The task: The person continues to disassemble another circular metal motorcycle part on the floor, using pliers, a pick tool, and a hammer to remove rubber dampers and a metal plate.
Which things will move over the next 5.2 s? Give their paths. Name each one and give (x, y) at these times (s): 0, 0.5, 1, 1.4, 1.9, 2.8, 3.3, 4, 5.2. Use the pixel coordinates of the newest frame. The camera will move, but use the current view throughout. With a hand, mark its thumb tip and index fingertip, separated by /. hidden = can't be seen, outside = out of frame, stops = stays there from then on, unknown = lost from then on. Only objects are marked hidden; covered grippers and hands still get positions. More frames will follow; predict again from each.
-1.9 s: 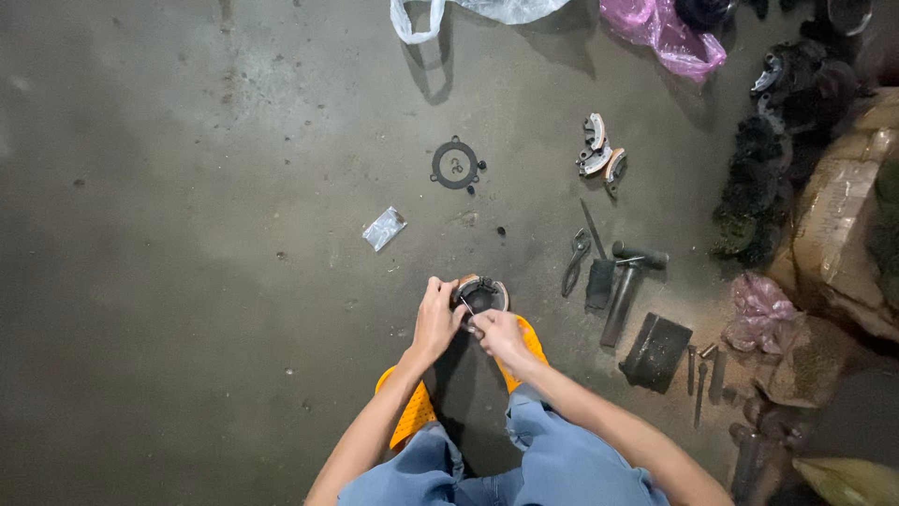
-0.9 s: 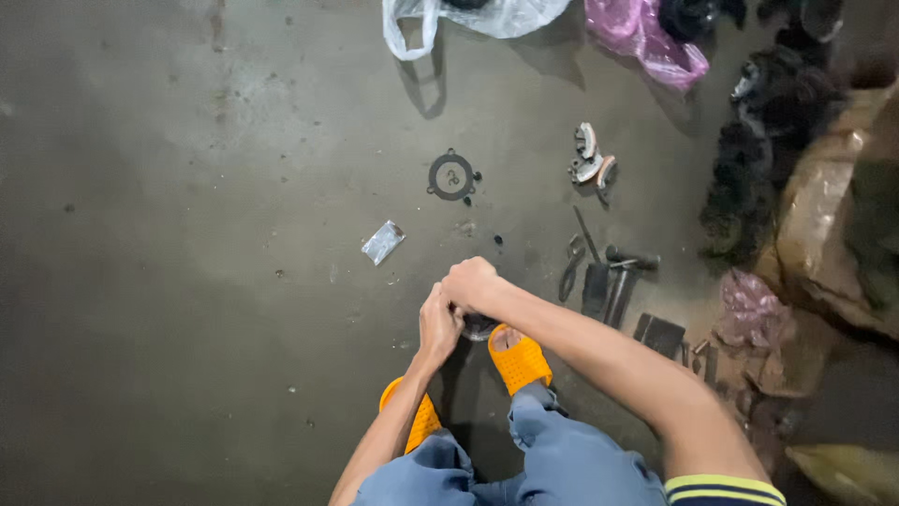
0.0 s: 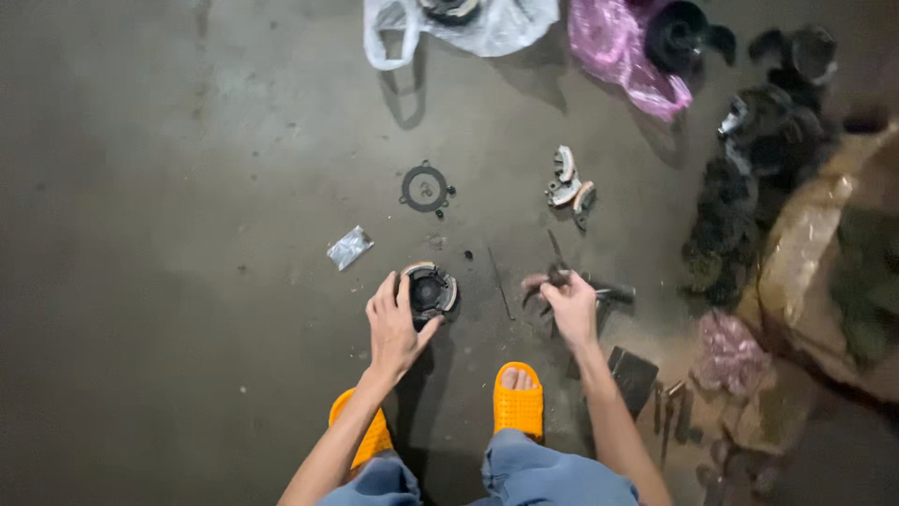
metal pliers: (553, 281) (479, 310) (465, 297) (473, 289) (457, 287) (465, 283) (497, 276) (534, 267) (534, 267)
dark metal ring plate with three tabs: (424, 188) (424, 188) (424, 188) (424, 188) (424, 188) (424, 188) (424, 188) (420, 187) (418, 288)
left hand: (439, 318)/(406, 277) (436, 320)/(423, 263) (446, 310)/(419, 263) (427, 329)/(434, 266) (443, 303)/(401, 256) (438, 309)/(409, 259) (450, 310)/(408, 272) (397, 368)/(393, 354) (402, 297)/(390, 290)
right hand: (538, 287)/(540, 277) (477, 314)/(473, 304) (451, 288)/(446, 296) (459, 273)/(449, 280) (440, 280)/(440, 285) (442, 268)/(435, 281) (497, 238)/(524, 223) (435, 174)/(438, 169) (438, 288)/(443, 280)

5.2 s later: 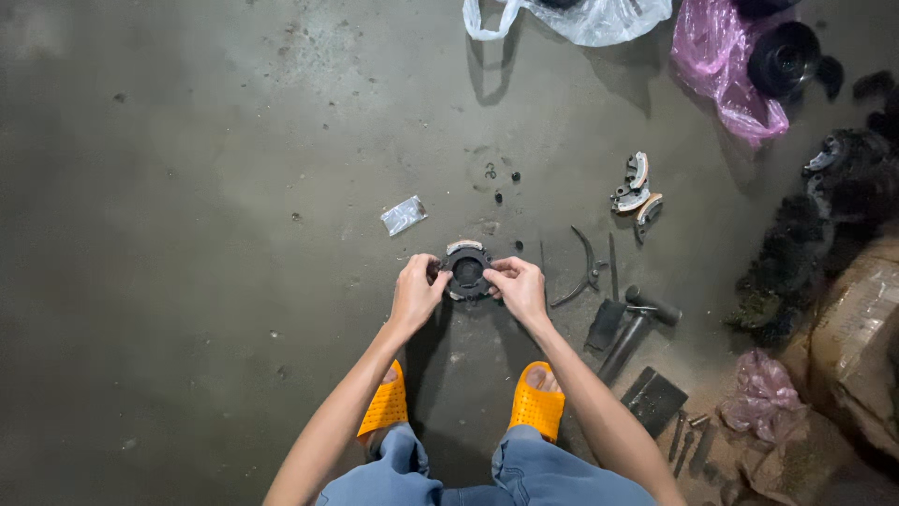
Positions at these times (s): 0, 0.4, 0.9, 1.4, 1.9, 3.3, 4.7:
metal pliers: (587, 273) (587, 273) (587, 273) (587, 273) (586, 276) (551, 282) (526, 294)
small metal circlip: hidden hidden hidden (490, 154) (473, 228) hidden hidden
left hand: (450, 275)/(438, 266) (450, 276)/(437, 267) (477, 175)/(482, 172) (484, 168)/(485, 161) (472, 230)/(477, 225) (517, 331)/(522, 332) (497, 344)/(501, 344)
right hand: (486, 274)/(492, 267) (489, 279)/(501, 278) (561, 310)/(559, 308) (584, 300)/(586, 297) (574, 287)/(585, 300) (562, 299)/(563, 293) (515, 284)/(509, 288)

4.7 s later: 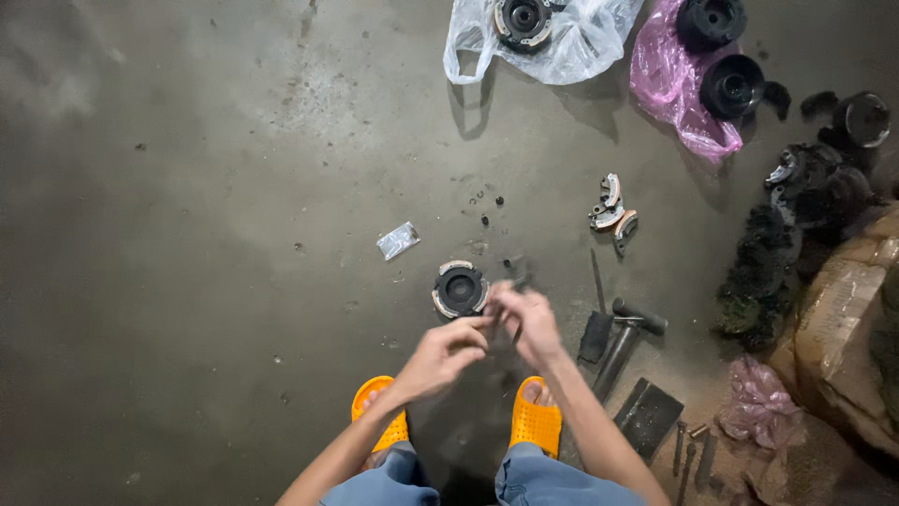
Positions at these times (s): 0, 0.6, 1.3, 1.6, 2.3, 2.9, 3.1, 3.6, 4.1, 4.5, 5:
metal pliers: (511, 302) (469, 318) (465, 316) (467, 318) (491, 341) (490, 329) (487, 323) stops
small metal circlip: hidden (443, 296) (449, 299) (449, 302) (408, 290) (408, 290) (406, 289) (401, 286) (428, 300) (451, 313) (462, 297)
left hand: (486, 348)/(489, 348) (441, 301)/(441, 295) (447, 303)/(447, 302) (450, 306)/(448, 307) (459, 321)/(478, 262) (462, 319)/(476, 257) (439, 284)/(434, 245) (397, 292)/(406, 293) (416, 314)/(412, 313) (448, 318)/(449, 318) (461, 297)/(460, 298)
right hand: (501, 293)/(495, 297) (468, 314)/(476, 346) (467, 310)/(477, 340) (466, 318)/(478, 343) (489, 353)/(491, 355) (481, 332)/(493, 348) (478, 326)/(490, 343) stops

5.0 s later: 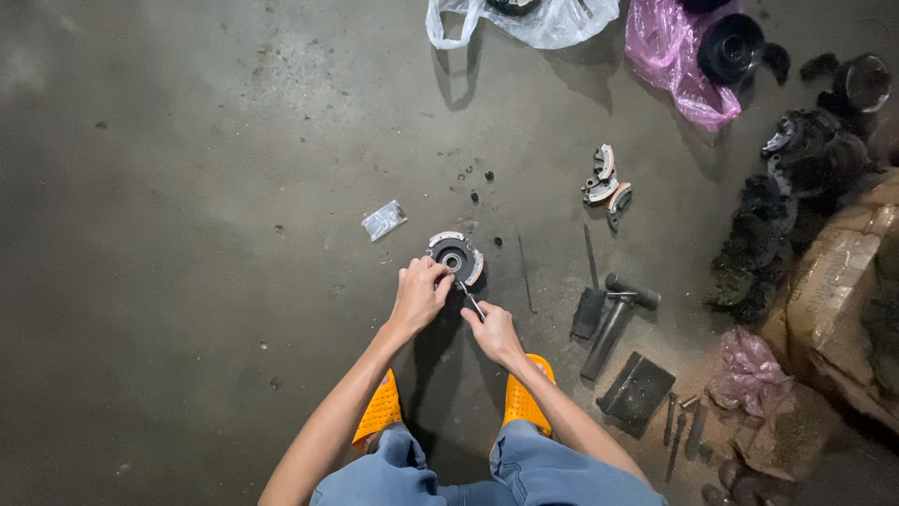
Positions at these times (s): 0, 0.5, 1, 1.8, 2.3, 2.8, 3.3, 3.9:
left hand: (451, 277)/(450, 277) (451, 281)/(448, 278) (450, 282)/(448, 279) (437, 286)/(443, 279) stops
right hand: (466, 307)/(476, 323) (465, 309)/(476, 324) (464, 309)/(474, 323) (471, 300)/(475, 313) (470, 275)/(481, 281) stops

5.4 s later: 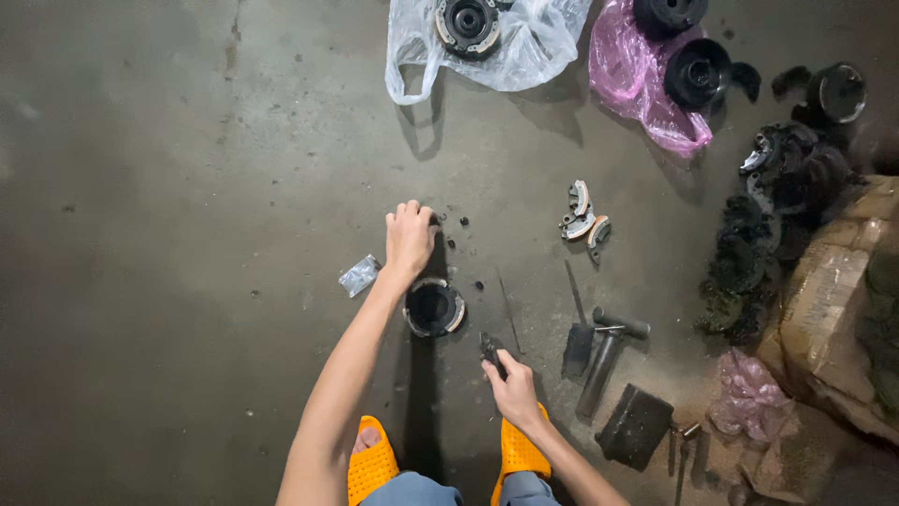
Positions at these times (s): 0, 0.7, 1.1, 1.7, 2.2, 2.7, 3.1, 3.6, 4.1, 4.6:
metal pliers: (493, 358) (482, 333) (428, 327) (431, 328) (435, 329) (504, 333) (483, 356) (461, 359) (464, 353) (458, 343)
small metal circlip: (433, 215) (436, 262) (403, 305) (410, 313) (414, 316) (389, 313) (371, 311) stops
left hand: (434, 227)/(429, 220) (433, 264)/(432, 256) (401, 312)/(397, 306) (409, 320)/(407, 320) (415, 322)/(412, 324) (435, 329)/(396, 289) (427, 349)/(439, 283) (437, 350)/(439, 287) (440, 347)/(442, 284) (344, 313)/(346, 311)
right hand: (485, 362)/(501, 377) (486, 340)/(478, 353) (427, 330)/(438, 357) (427, 331)/(447, 352) (434, 328)/(448, 354) (497, 341)/(491, 352) (480, 369)/(481, 364) (460, 374)/(464, 363) (457, 357)/(470, 373) (451, 347)/(460, 365)

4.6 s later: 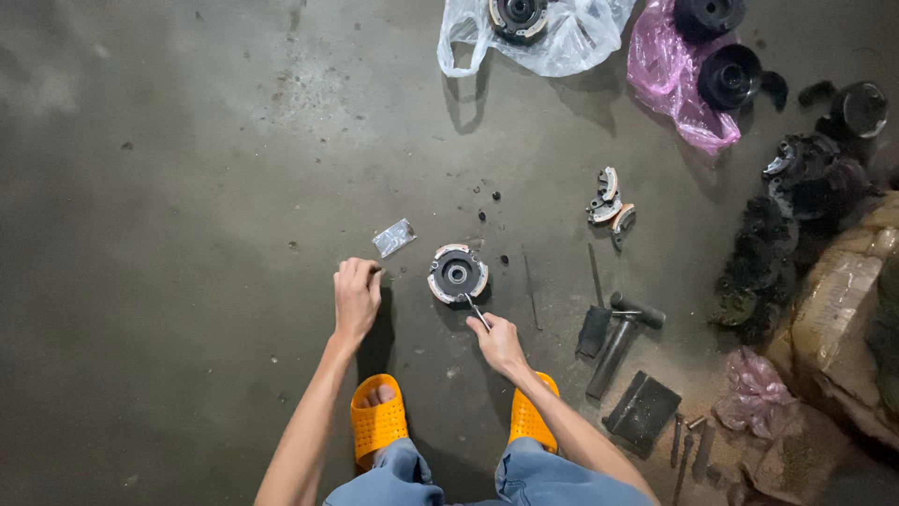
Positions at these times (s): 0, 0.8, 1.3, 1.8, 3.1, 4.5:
small metal circlip: (407, 271) (411, 270) (436, 301) (453, 293) (461, 299) hidden
left hand: (376, 272)/(378, 270) (409, 282)/(410, 273) (433, 302)/(433, 301) (452, 295)/(453, 294) (458, 303)/(456, 299) (455, 296)/(456, 294)

